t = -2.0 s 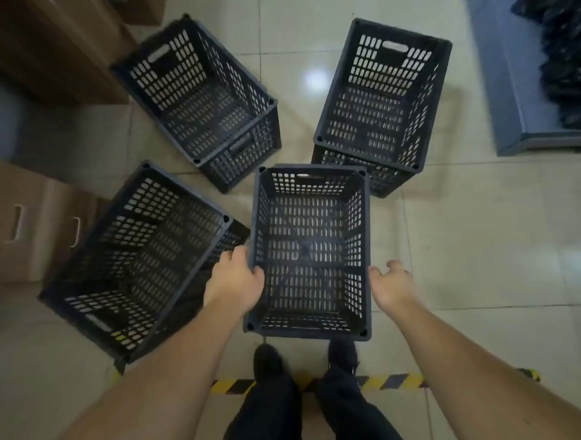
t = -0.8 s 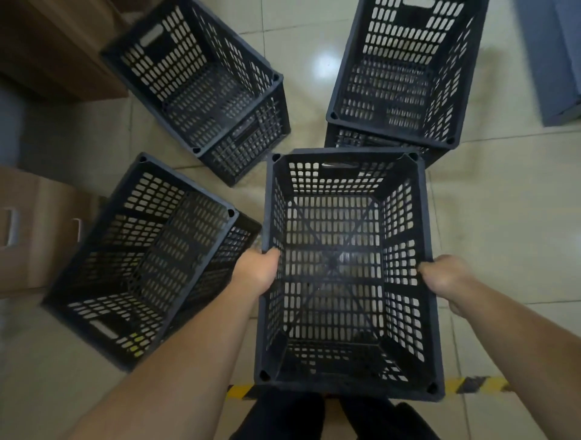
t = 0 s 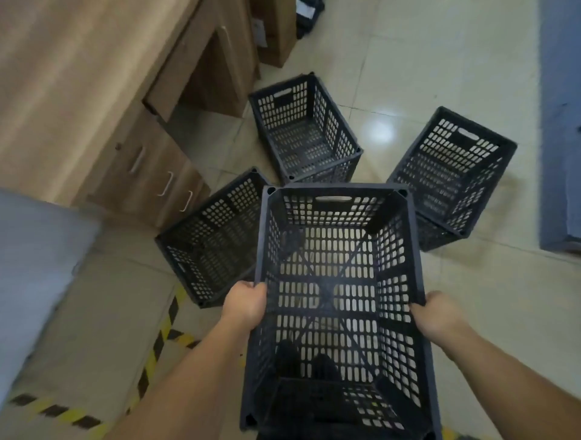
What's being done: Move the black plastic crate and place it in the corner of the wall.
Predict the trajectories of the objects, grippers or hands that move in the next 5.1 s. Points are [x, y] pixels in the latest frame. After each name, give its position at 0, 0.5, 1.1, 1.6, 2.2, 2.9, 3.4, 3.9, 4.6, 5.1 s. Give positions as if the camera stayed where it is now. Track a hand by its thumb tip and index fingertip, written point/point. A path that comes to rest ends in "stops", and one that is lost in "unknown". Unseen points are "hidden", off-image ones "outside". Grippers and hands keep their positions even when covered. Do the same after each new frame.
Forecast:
black plastic crate: [331, 304] [206, 363] outside outside outside [51, 345] [43, 347] [47, 335] stops
left hand: [261, 284]/[262, 291] [99, 432]/outside outside outside outside [1, 396]/[7, 395] outside/[3, 395] outside [50, 322]/[58, 314] [155, 257]/[158, 251]
right hand: [413, 305]/[420, 311] [293, 309]/[297, 313] [57, 360]/[71, 357] outside [22, 305]/[25, 305] [72, 299]/[79, 299] [56, 314]/[66, 298] [53, 309]/[71, 289] [110, 291]/[135, 280] [210, 256]/[229, 254]

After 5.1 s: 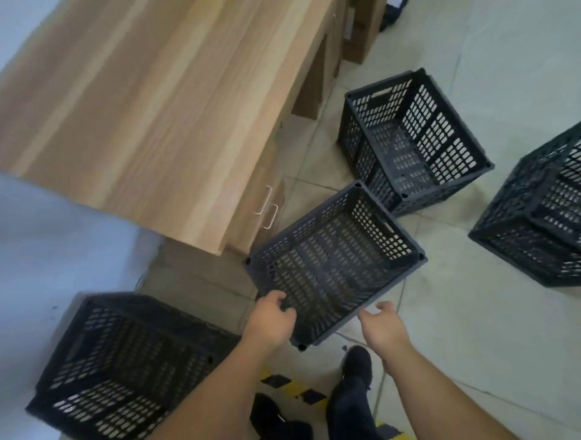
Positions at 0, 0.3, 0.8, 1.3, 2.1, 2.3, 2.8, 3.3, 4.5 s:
black plastic crate: [331, 263] [331, 263] [331, 263] [333, 267] [351, 289] [364, 295] [364, 326] [294, 395] [87, 426]
left hand: [288, 305]/[281, 292] [332, 277]/[324, 264] [330, 243]/[325, 232] [315, 231]/[305, 220] [323, 243]/[315, 248] [326, 254]/[312, 254] [293, 327]/[289, 330] outside outside
right hand: [362, 310]/[377, 303] [400, 302]/[412, 298] [387, 300]/[399, 300] [371, 298]/[374, 300] [421, 313]/[422, 316] [444, 325]/[445, 323] [450, 328]/[453, 331] [357, 381]/[364, 380] [24, 366]/[45, 358]

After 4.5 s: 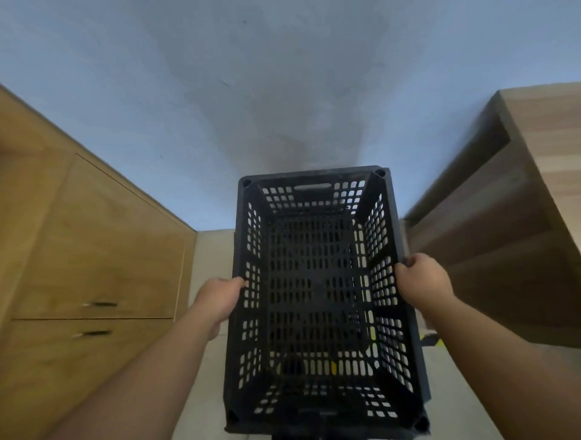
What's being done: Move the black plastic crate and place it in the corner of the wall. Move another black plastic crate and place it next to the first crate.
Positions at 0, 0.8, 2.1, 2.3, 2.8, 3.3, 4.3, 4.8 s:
black plastic crate: [320, 295] [310, 272] [303, 257] stops
left hand: [243, 283]/[246, 294] [237, 267]/[240, 263] [313, 326]/[311, 301] [354, 369]/[354, 338] outside unknown
right hand: [400, 263]/[399, 267] [377, 239]/[375, 240] [436, 343]/[444, 330] [488, 427]/[496, 410] outside unknown

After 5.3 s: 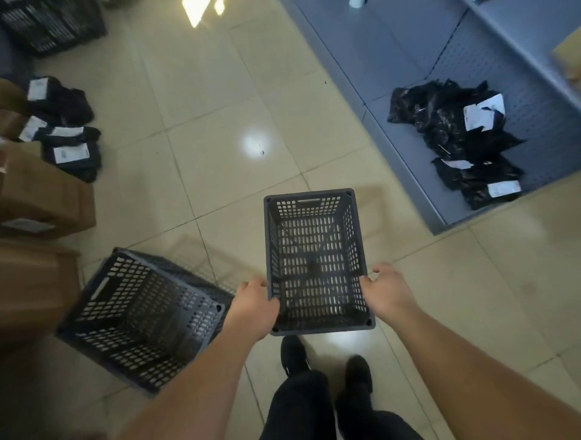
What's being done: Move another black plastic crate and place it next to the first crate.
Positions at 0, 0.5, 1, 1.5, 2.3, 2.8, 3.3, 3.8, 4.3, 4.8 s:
black plastic crate: [316, 261] [316, 261] [315, 262] [314, 270] [252, 268] [167, 374] outside hidden hidden hidden
left hand: [270, 295]/[265, 278] [273, 270]/[267, 263] [274, 262]/[274, 263] [263, 264]/[265, 268] [131, 284]/[149, 294] outside unknown
right hand: [363, 275]/[372, 269] [356, 260]/[364, 258] [353, 254]/[362, 251] [357, 248]/[363, 253] [304, 197]/[322, 205] [162, 246]/[189, 245] outside unknown

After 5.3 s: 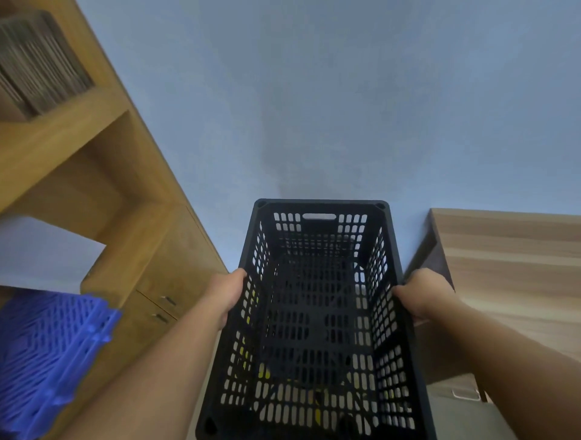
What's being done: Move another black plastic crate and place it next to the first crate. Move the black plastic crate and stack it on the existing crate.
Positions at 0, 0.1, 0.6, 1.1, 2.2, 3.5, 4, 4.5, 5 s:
black plastic crate: [316, 318] [316, 310] [310, 286] [307, 283] [381, 282] stops
left hand: [243, 272]/[248, 287] [245, 263]/[252, 279] [251, 239]/[255, 251] [250, 238]/[255, 240] [294, 225]/[294, 215] outside outside outside outside
right hand: [398, 288]/[406, 299] [392, 277]/[399, 286] [368, 243]/[375, 253] [361, 244]/[367, 253] [394, 246]/[404, 250] outside outside outside outside

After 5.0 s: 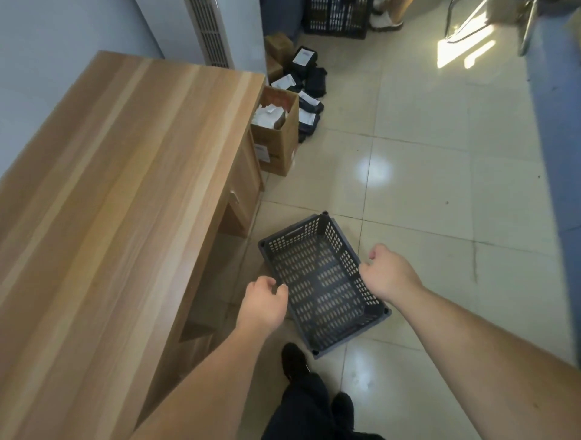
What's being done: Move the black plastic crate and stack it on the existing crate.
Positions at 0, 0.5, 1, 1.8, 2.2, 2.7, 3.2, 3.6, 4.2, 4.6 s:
black plastic crate: [322, 283] [322, 283] [322, 283] [321, 281] [332, 287] [351, 280] [359, 279] [352, 332] outside outside
left hand: [280, 281]/[273, 278] [289, 295]/[284, 297] [294, 296]/[288, 299] [289, 288]/[292, 291] [290, 288]/[295, 291] [291, 272]/[292, 282] [275, 280]/[284, 292] [219, 418]/outside outside unknown
right hand: [367, 260]/[371, 257] [359, 265]/[364, 264] [354, 269]/[359, 267] [352, 258]/[354, 264] [366, 257]/[370, 263] [396, 236]/[401, 248] [437, 213]/[443, 227] [428, 226]/[438, 237] outside/[376, 426] outside

